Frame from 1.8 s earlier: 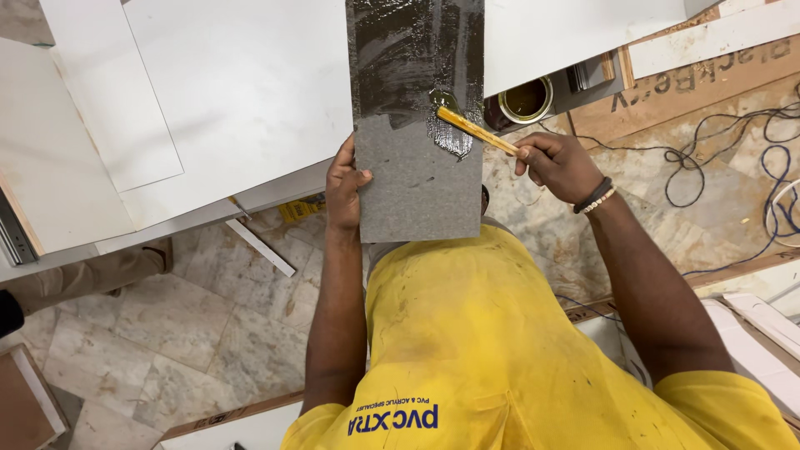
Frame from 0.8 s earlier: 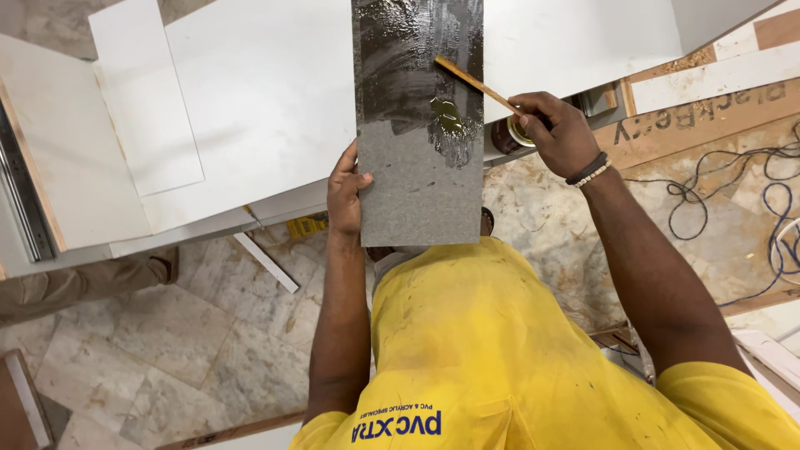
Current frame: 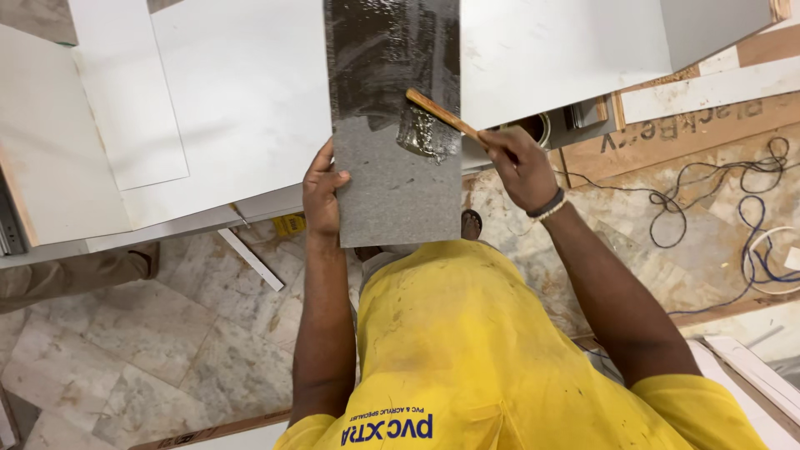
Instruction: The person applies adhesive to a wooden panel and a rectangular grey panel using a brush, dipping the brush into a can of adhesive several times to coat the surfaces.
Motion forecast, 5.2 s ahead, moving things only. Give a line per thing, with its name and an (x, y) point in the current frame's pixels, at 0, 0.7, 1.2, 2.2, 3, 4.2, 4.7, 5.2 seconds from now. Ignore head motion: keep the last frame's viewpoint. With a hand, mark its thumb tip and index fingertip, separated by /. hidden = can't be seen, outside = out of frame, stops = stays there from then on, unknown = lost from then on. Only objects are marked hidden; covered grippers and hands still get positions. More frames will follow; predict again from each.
rectangular grey laminate panel: (396, 117) (361, 122) (373, 118) (396, 117) (403, 110) (404, 110) (385, 113) (384, 123)
wooden adhesive spreader stick: (452, 120) (420, 105) (412, 138) (379, 132) (370, 134) (402, 128) (415, 119) (431, 172)
left hand: (346, 176)/(340, 134) (328, 181)/(314, 144) (350, 177)/(337, 149) (407, 184)/(380, 146) (404, 188)/(381, 149) (401, 184)/(378, 146) (362, 183)/(347, 148) (327, 181)/(335, 142)
right hand: (494, 152)/(486, 137) (466, 129)/(454, 114) (456, 158)/(452, 145) (414, 176)/(411, 159) (416, 172)/(411, 156) (432, 173)/(431, 159) (455, 153)/(453, 145) (481, 191)/(478, 187)

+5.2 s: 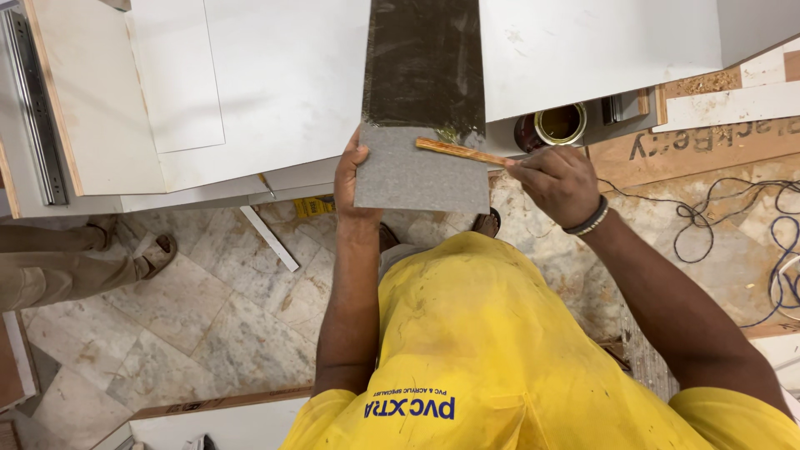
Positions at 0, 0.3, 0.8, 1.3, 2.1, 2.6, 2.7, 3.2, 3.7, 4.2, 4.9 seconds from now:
rectangular grey laminate panel: (422, 100) (409, 103) (419, 109) (408, 107) (393, 102) (399, 99) (397, 97) (381, 87) (388, 97) (400, 93) (406, 86)
wooden adhesive spreader stick: (465, 153) (509, 117) (479, 110) (455, 169) (500, 110) (473, 126) (472, 135) (477, 174) (452, 139) (468, 118) (449, 112)
left hand: (362, 152)/(372, 116) (351, 154)/(356, 115) (362, 158)/(367, 119) (354, 151)/(359, 116) (347, 147)/(344, 113) (351, 139)/(348, 103) (349, 137)/(346, 100) (336, 126)/(327, 92) (348, 136)/(334, 104) (368, 130)/(347, 102) (394, 130)/(367, 108)
right hand: (514, 174)/(511, 170) (549, 144)/(542, 141) (521, 138)/(510, 125) (508, 184)/(493, 170) (550, 133)/(538, 127) (521, 141)/(502, 128) (523, 149)/(502, 136) (531, 178)/(511, 167) (498, 161)/(484, 149) (504, 154)/(493, 137) (473, 160)/(466, 138)

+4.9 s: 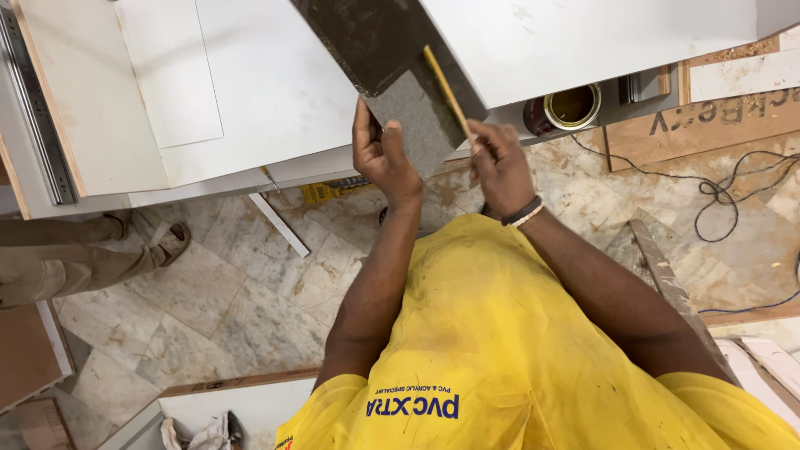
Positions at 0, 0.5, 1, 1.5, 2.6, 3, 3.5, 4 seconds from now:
rectangular grey laminate panel: (402, 72) (389, 64) (399, 73) (462, 94) (473, 100) (474, 106) stops
wooden adhesive spreader stick: (450, 98) (437, 124) (519, 91) (570, 90) (603, 133) (578, 121) (584, 131) (587, 138)
left hand: (391, 121)/(361, 97) (389, 127)/(361, 102) (382, 140)/(360, 113) (419, 160)/(411, 130) (386, 134)/(444, 130) (387, 146)/(420, 122) (395, 140)/(426, 119) (395, 139)/(431, 120)
right hand: (476, 149)/(468, 125) (469, 173)/(460, 150) (533, 153)/(527, 135) (551, 144)/(539, 134) (625, 159)/(620, 156) (593, 131)/(595, 128) (586, 163)/(581, 154) (595, 160)/(572, 159)

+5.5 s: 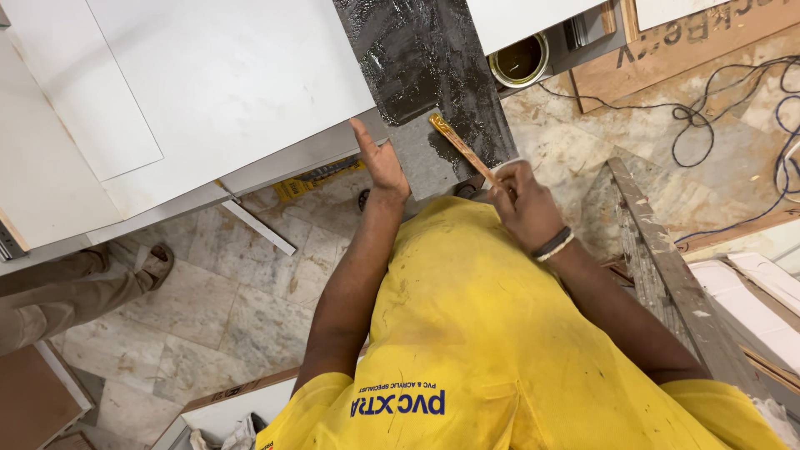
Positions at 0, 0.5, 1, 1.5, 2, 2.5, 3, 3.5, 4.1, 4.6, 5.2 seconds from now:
rectangular grey laminate panel: (431, 90) (429, 83) (433, 87) (436, 83) (443, 76) (457, 77) (461, 72) (459, 70) (468, 65) (466, 64) (463, 49)
wooden adhesive spreader stick: (466, 153) (466, 156) (458, 175) (488, 114) (462, 128) (450, 126) (449, 114) (460, 111) (491, 104) (487, 112) (477, 141)
left hand: (351, 127)/(370, 100) (355, 125)/(362, 102) (353, 120)/(388, 95) (366, 114)/(382, 97) (366, 112)/(435, 94) (358, 104)/(437, 81) (353, 100)/(436, 75) (348, 96)/(433, 78) (347, 97)/(428, 68) (424, 84)/(458, 78) (408, 69)/(445, 61)
right hand: (497, 187)/(504, 175) (496, 190)/(489, 196) (492, 203)/(487, 214) (508, 166)/(509, 149) (490, 175)/(487, 159) (484, 174)/(480, 155) (483, 168)/(478, 149) (490, 163)/(490, 145) (506, 164)/(509, 145) (502, 170)/(505, 152) (515, 187)/(512, 173)

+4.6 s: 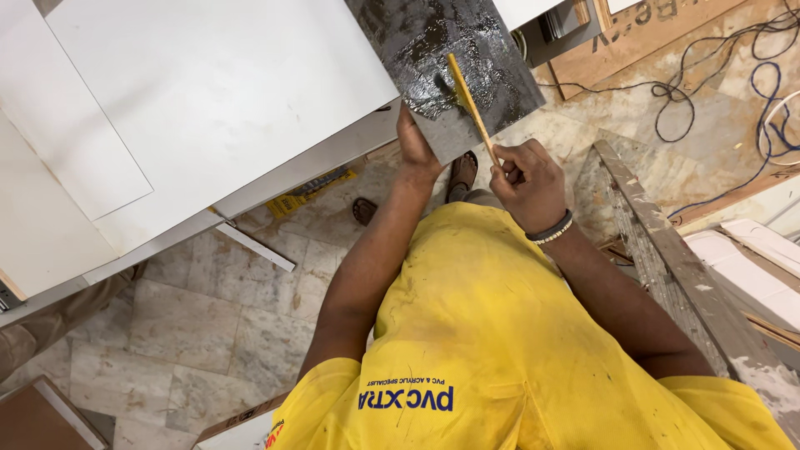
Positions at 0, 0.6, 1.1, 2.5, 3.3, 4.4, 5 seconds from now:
rectangular grey laminate panel: (448, 67) (443, 53) (447, 48) (447, 46) (449, 46) (457, 44) (424, 35)
wooden adhesive spreader stick: (474, 112) (467, 142) (475, 81) (485, 101) (487, 98) (468, 123) (542, 107)
left hand: (408, 91)/(441, 82) (391, 78)/(427, 66) (403, 77)/(436, 67) (398, 79)/(438, 63) (397, 80)/(440, 64) (398, 80)/(433, 80) (382, 85)/(417, 73)
right hand: (495, 168)/(496, 151) (510, 183)/(505, 170) (510, 133)/(507, 116) (518, 150)/(516, 133) (517, 155)/(517, 138) (506, 175)/(501, 156) (581, 166)/(564, 155)

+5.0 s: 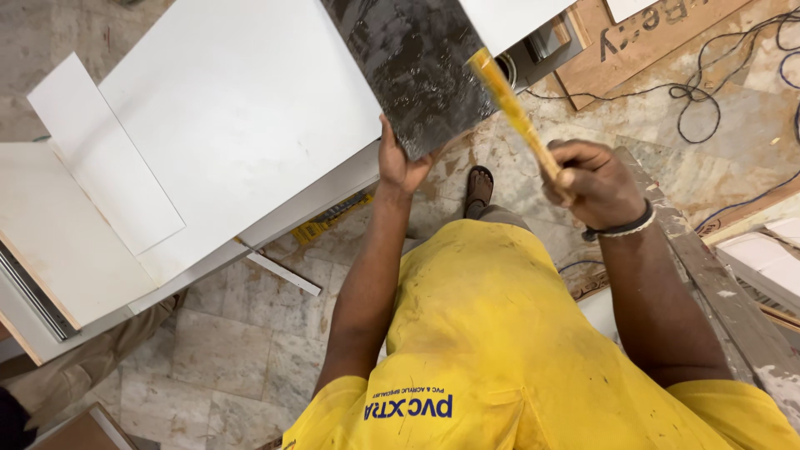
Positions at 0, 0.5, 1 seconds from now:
rectangular grey laminate panel: (415, 67) (397, 64) (375, 27)
wooden adhesive spreader stick: (521, 125) (591, 24) outside
left hand: (379, 116)/(413, 102) (350, 159)/(388, 154) (354, 153)/(375, 155)
right hand: (565, 177)/(547, 168) (632, 86)/(609, 76) outside

